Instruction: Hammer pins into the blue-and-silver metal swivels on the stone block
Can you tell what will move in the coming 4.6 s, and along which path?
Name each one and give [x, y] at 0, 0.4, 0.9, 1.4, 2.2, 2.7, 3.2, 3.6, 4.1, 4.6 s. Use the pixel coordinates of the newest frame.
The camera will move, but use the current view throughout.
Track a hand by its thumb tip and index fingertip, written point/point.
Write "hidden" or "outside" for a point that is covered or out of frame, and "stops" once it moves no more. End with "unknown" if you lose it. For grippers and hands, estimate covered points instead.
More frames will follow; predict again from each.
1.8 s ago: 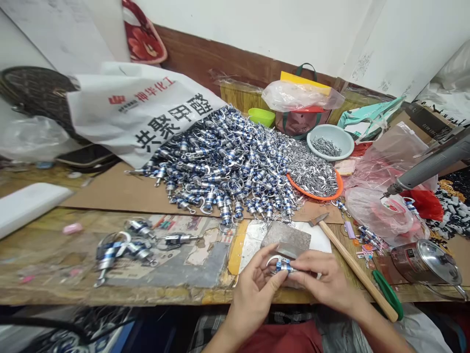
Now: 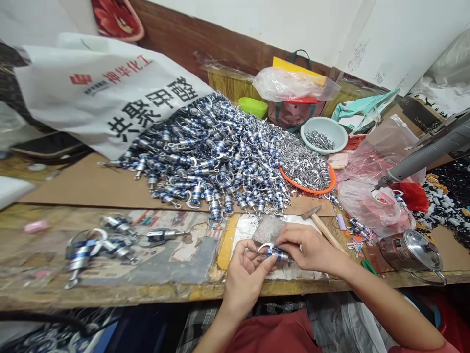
wooden-handled hammer: [328, 234] [328, 234] [336, 249] [319, 260] [326, 271] stops
blue-and-silver metal swivel: [275, 252] [276, 255] [278, 253] [279, 254] [279, 258] [274, 251] [275, 257] [277, 261] [272, 264] [273, 249]
left hand: [276, 254]/[256, 251] [276, 255]/[256, 252] [275, 255]/[255, 252] [276, 254]/[254, 251] [272, 252]/[272, 252] [268, 253]/[271, 249] [270, 255]/[274, 247] [268, 260]/[271, 256] [265, 260]/[265, 259] [272, 249]/[264, 230]
right hand: [284, 244]/[275, 250] [268, 252]/[269, 251] [327, 243]/[327, 230] [328, 264]/[309, 247] [313, 198]/[308, 198] [305, 186]/[301, 186] [276, 249]/[271, 247] [281, 269]/[276, 251] [280, 271]/[270, 268] [306, 198]/[299, 199]

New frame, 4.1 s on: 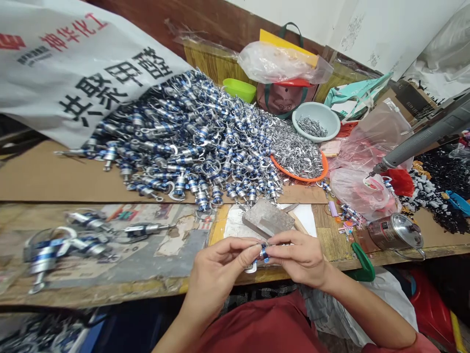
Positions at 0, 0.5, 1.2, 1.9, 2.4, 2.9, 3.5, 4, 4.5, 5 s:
wooden-handled hammer: [300, 226] [300, 226] [300, 226] [300, 226] [318, 253] [321, 245] [329, 233] [336, 253] stops
blue-and-silver metal swivel: [264, 252] [266, 237] [267, 236] [265, 239] [267, 238] [267, 238] [259, 244] [210, 257] [223, 257] [239, 256]
left hand: [257, 249]/[258, 248] [265, 238]/[256, 220] [265, 236]/[251, 214] [265, 236]/[251, 213] [265, 236]/[251, 212] [265, 235]/[250, 210] [252, 245]/[250, 240] [199, 254]/[199, 258] [211, 257]/[211, 253] [229, 258]/[232, 252]
right hand: [273, 258]/[262, 256] [298, 187]/[291, 188] [296, 192]/[289, 189] [269, 231]/[265, 234] [303, 236]/[304, 217] [325, 256]/[309, 234] [325, 236]/[322, 220] unknown

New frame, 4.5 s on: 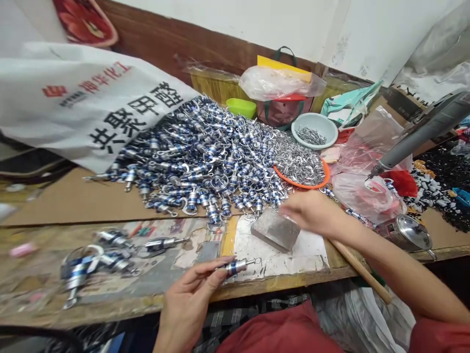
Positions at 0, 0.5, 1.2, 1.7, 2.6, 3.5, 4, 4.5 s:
wooden-handled hammer: [351, 260] [351, 260] [351, 260] [351, 260] [351, 260] [351, 260] [335, 247] [319, 259]
blue-and-silver metal swivel: [235, 267] [248, 266] [248, 268] [250, 266] [275, 243] [271, 245] stops
left hand: [224, 267]/[224, 264] [241, 267]/[243, 261] [247, 273]/[252, 254] [247, 265]/[250, 262] [274, 248]/[258, 229] [275, 248]/[260, 232] stops
right hand: [285, 213]/[283, 204] [296, 195]/[293, 195] [270, 261]/[252, 268] [269, 279]/[255, 276] [290, 195]/[283, 186] [277, 229]/[272, 229] [320, 245]/[314, 225] [307, 250]/[292, 231]

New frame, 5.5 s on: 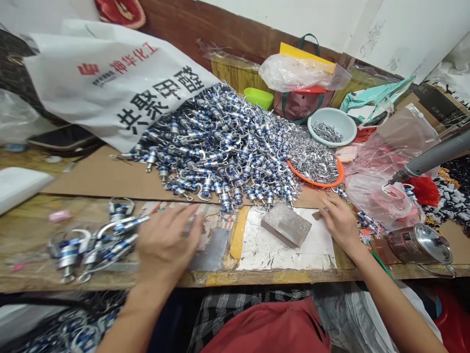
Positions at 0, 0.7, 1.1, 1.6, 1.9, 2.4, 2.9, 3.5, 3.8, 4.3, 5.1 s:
wooden-handled hammer: [347, 245] [358, 245] stops
blue-and-silver metal swivel: hidden [270, 233] [287, 234] [285, 232] [275, 226] [273, 235] [274, 243] [277, 243] [285, 241] stops
left hand: [202, 214]/[194, 206] [272, 240]/[273, 229] [280, 239]/[287, 228] [278, 237]/[282, 232] [275, 232]/[275, 216] [273, 240]/[283, 229] [269, 240]/[272, 242] [281, 245]/[267, 220] [284, 238]/[266, 213] [283, 239]/[265, 209] [284, 239]/[266, 208]
right hand: [323, 209]/[319, 199] [311, 176]/[309, 171] [317, 170]/[316, 171] [298, 186]/[293, 186] [281, 227]/[275, 231] [281, 234]/[273, 237] [291, 260]/[276, 257] [289, 237]/[285, 235] [300, 197]/[291, 187] [295, 232]/[289, 235] [280, 225]/[274, 222]

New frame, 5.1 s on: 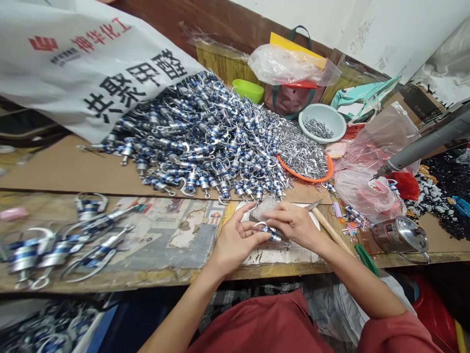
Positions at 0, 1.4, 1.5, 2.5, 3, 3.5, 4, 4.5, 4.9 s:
wooden-handled hammer: [336, 237] [338, 235] [342, 246] stops
left hand: [272, 233]/[255, 203] [269, 235]/[267, 233] [269, 236]/[268, 235] [274, 239]/[279, 227] [272, 241]/[274, 244] [276, 245]/[269, 224] [278, 238]/[264, 219] stops
right hand: [269, 219]/[263, 216] [316, 210]/[311, 206] [309, 200]/[303, 198] [275, 235]/[275, 240] [289, 254]/[278, 252] [281, 241]/[278, 241] [296, 186]/[291, 186] [290, 235]/[276, 237] [299, 240]/[279, 237]

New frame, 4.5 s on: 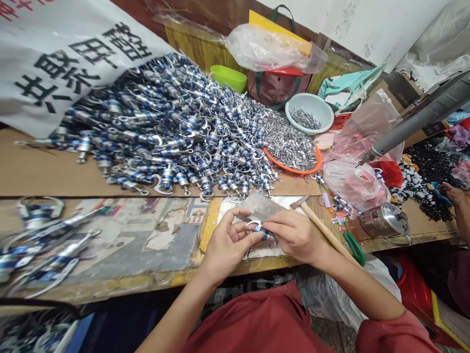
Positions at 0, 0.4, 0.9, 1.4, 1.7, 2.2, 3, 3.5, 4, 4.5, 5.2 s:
wooden-handled hammer: [328, 235] [328, 235] [318, 229] [318, 240] [331, 229] stops
blue-and-silver metal swivel: [264, 233] [262, 233] [265, 235] [265, 232] [261, 230] [264, 233] [263, 240] [263, 238] [264, 233] [261, 230] [255, 228]
left hand: [265, 231]/[249, 215] [264, 232]/[250, 215] [264, 232]/[249, 216] [265, 233]/[246, 222] [257, 231]/[255, 229] [256, 237]/[259, 235] [255, 242]/[261, 237] [261, 241]/[261, 232] [268, 234]/[254, 216] [262, 234]/[245, 220] [263, 233]/[246, 219]
right hand: [276, 229]/[262, 231] [287, 232]/[266, 231] [312, 231]/[304, 214] [313, 241]/[300, 223] [313, 214]/[309, 208] [281, 180]/[276, 177] [268, 250]/[262, 239] [274, 244]/[262, 243] [280, 176]/[274, 172] [274, 207]/[267, 209] [266, 226]/[256, 228]

